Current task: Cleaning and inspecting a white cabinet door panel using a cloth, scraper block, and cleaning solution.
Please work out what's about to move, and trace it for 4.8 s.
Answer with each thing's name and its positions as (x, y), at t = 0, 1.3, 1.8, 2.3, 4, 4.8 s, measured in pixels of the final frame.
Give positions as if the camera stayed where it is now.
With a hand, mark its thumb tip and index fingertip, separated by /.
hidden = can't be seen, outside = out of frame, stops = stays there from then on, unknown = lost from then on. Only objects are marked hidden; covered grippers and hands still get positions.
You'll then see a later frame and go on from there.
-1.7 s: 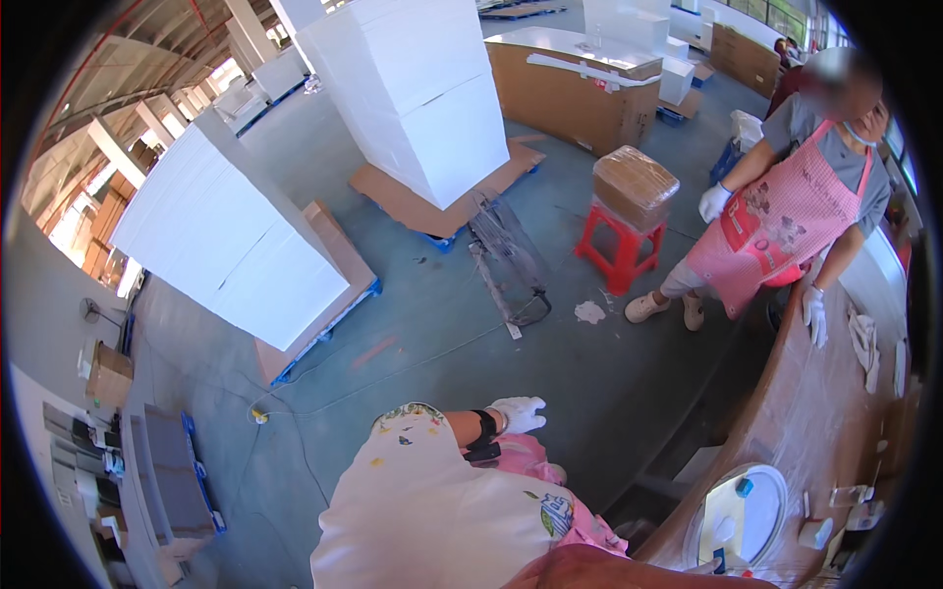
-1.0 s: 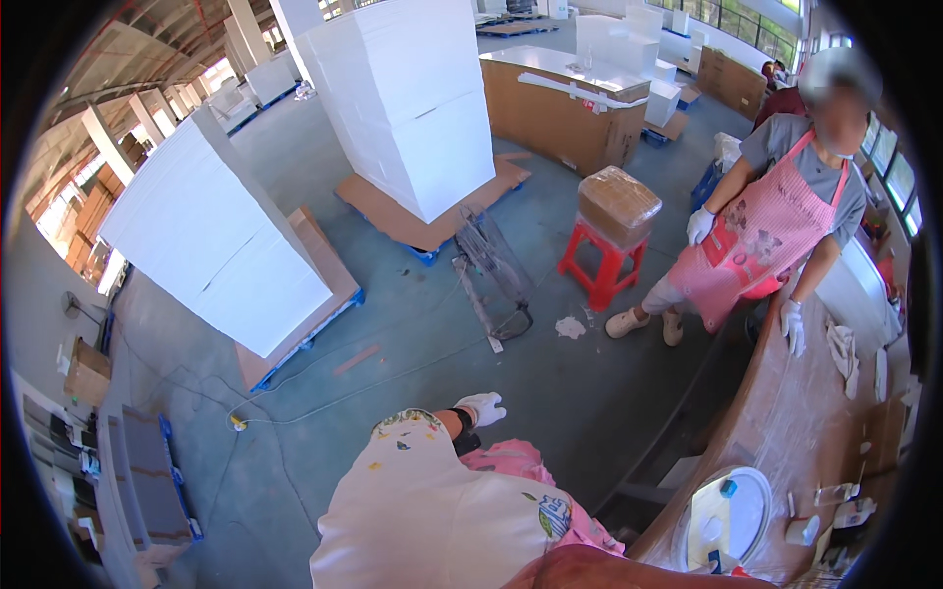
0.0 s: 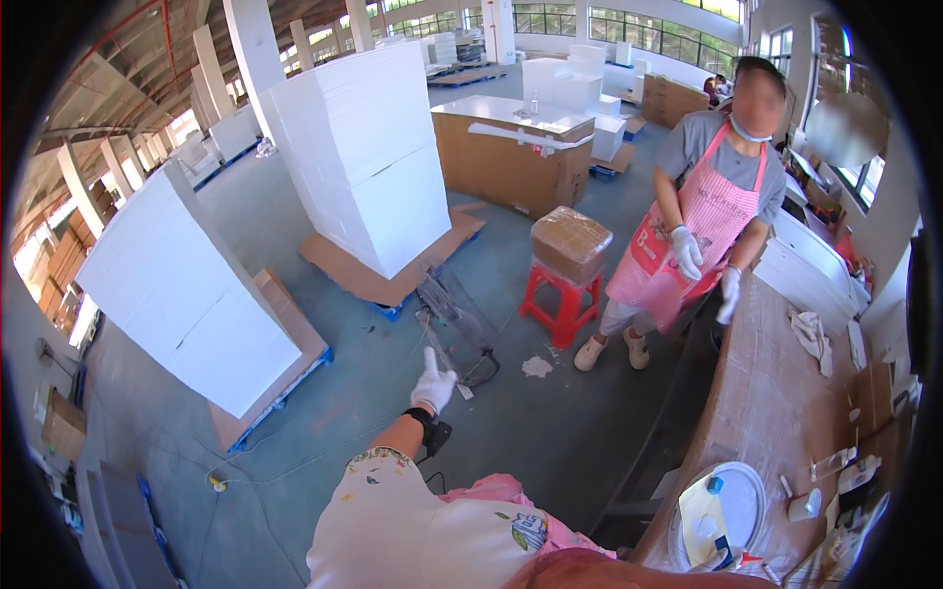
left hand: (449, 373)/(422, 348) (395, 269)/(362, 244) (306, 196)/(265, 195) (296, 192)/(283, 192) (606, 576)/(627, 571) outside
right hand: (725, 551)/(736, 548) (739, 540)/(742, 533) (741, 546)/(749, 532) (740, 547)/(751, 545) outside outside

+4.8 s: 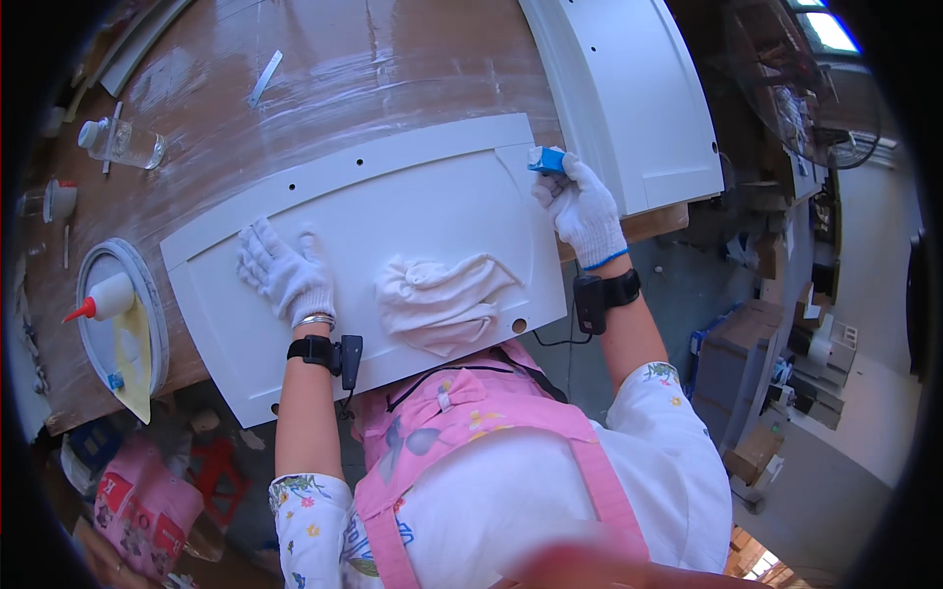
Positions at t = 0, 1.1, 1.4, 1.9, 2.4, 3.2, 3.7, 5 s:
blue scraper block: (547, 159) (488, 106) (491, 106) (502, 103) (523, 101) (537, 100) (503, 106) (489, 108)
right hand: (568, 158)/(554, 150) (491, 93)/(485, 68) (494, 95)/(485, 71) (504, 92)/(496, 68) (520, 90)/(512, 69) (540, 92)/(534, 70) (505, 93)/(499, 70) (488, 97)/(472, 75)

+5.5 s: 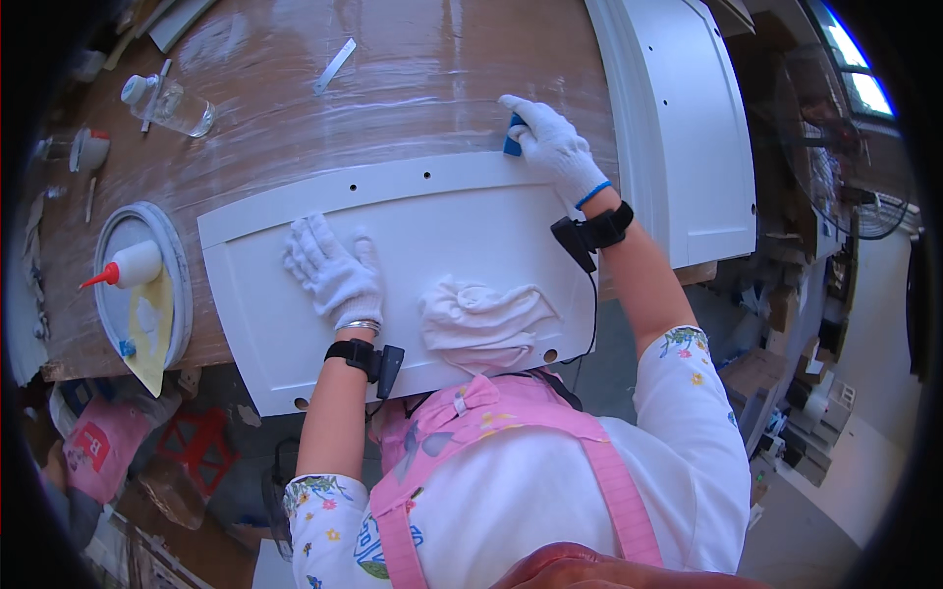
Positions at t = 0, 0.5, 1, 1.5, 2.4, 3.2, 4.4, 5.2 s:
blue scraper block: (514, 137) (479, 136) (603, 184) (536, 169) (480, 136) (447, 138) (378, 147) (326, 157)
left hand: (359, 234)/(311, 214) (369, 233)/(316, 211) (278, 294)/(235, 275) (259, 335)/(237, 315) (259, 351)/(237, 326) (262, 348)/(239, 324) stops
right hand: (517, 126)/(505, 99) (482, 123)/(477, 99) (613, 178)/(587, 156) (558, 162)/(514, 137) (476, 126)/(485, 100) (447, 132)/(445, 105) (379, 143)/(373, 117) (327, 155)/(319, 127)

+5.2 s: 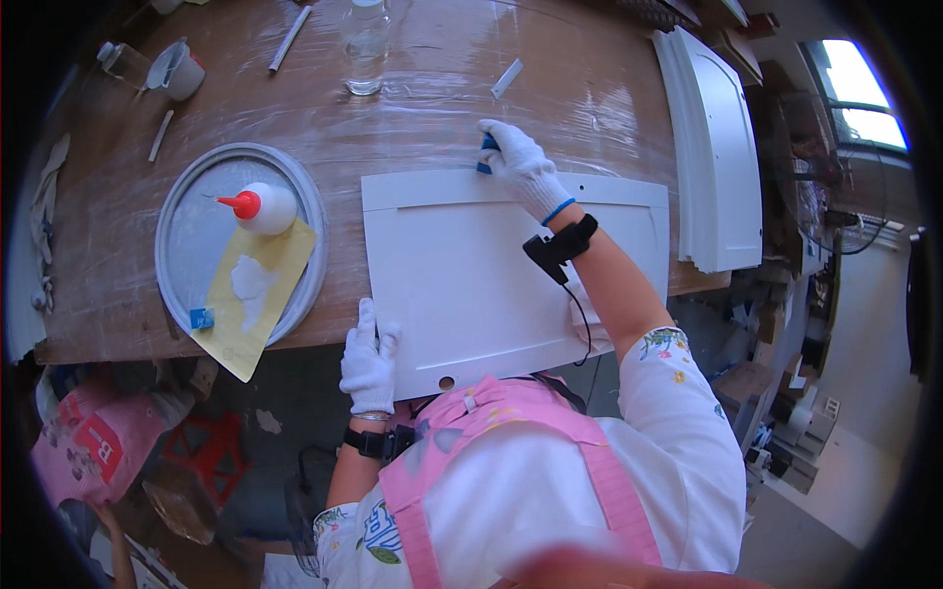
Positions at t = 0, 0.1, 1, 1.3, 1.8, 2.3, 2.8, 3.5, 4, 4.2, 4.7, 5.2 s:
blue scraper block: (486, 153) (471, 153) (435, 153) (417, 154) (419, 152) (432, 154) (412, 152) (434, 137) (420, 147) (437, 147) (440, 149) (446, 136)
left hand: (393, 327)/(362, 301) (395, 326)/(364, 300) (396, 330)/(369, 302) (399, 332)/(371, 298) (400, 329)/(373, 296) (402, 334)/(374, 299) (400, 330)/(375, 298) (402, 311)/(385, 278) (397, 304)/(383, 275) (395, 308)/(378, 278) (400, 311)/(381, 278) (390, 322)/(374, 295)
right hand: (488, 151)/(483, 125) (476, 151)/(471, 125) (434, 153)/(428, 125) (416, 150)/(411, 124) (418, 150)/(417, 124) (427, 150)/(425, 125) (404, 150)/(400, 123) (428, 132)/(427, 97) (419, 141)/(412, 109) (434, 139)/(431, 108) (439, 144)/(435, 111) (436, 128)/(446, 99)

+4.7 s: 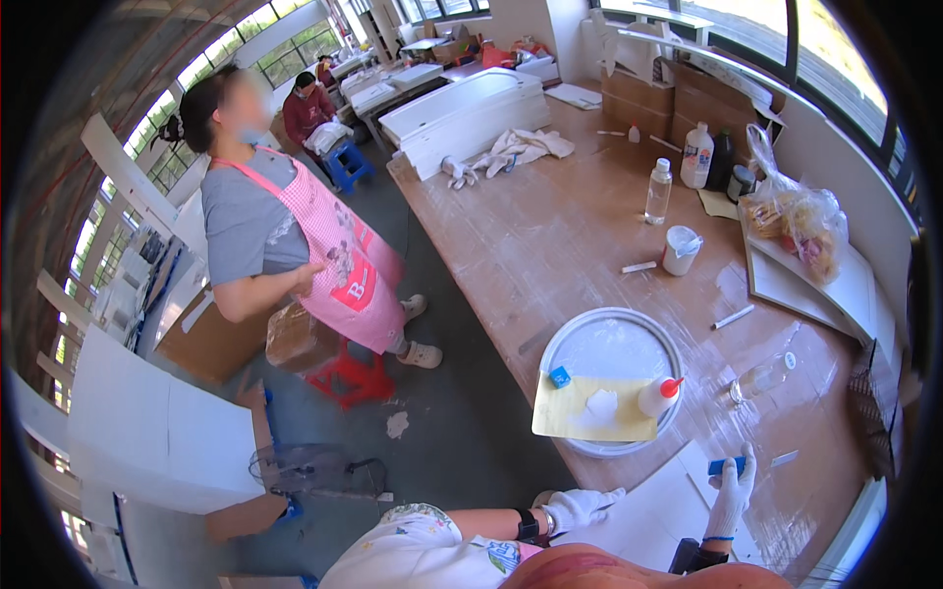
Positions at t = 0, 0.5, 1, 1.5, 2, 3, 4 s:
blue scraper block: (726, 465) (740, 462) (736, 484) (723, 464) (721, 462) (738, 554) outside
left hand: (605, 515)/(619, 489) (590, 512)/(603, 492) (592, 517)/(603, 490) (597, 516)/(609, 488) (593, 520)/(602, 492) (595, 510)/(602, 483) (590, 490)/(593, 467)
right hand: (730, 462)/(744, 443) (744, 454)/(756, 443) (737, 479)/(752, 467) (725, 460)/(738, 446) (722, 459)/(734, 442) (747, 553)/(747, 547) outside

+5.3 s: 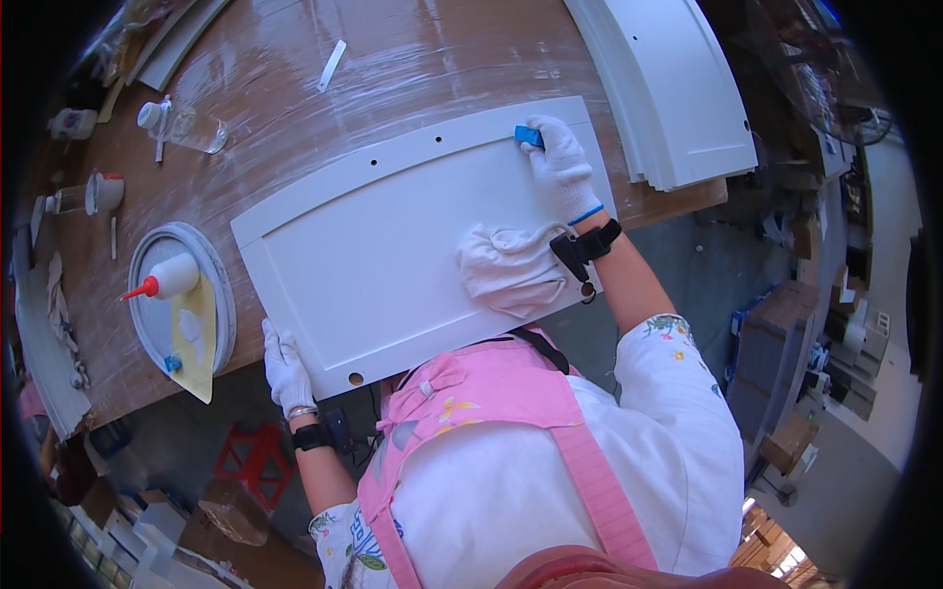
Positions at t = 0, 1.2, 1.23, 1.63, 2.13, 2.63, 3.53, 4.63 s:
blue scraper block: (529, 137) (524, 138) (520, 138) (529, 133) (485, 150) (466, 153) (395, 177) (356, 195)
left hand: (283, 333)/(267, 321) (284, 333)/(267, 320) (285, 333)/(267, 320) (284, 333)/(268, 321) (286, 332)/(269, 319) (290, 330)/(272, 316) (299, 329)/(280, 312) (303, 333)/(285, 310)
right hand: (537, 140)/(538, 121) (518, 147)/(517, 126) (516, 147)/(514, 126) (525, 143)/(525, 124) (483, 159)/(477, 140) (466, 159)/(458, 142) (402, 185)/(395, 166) (360, 205)/(346, 187)

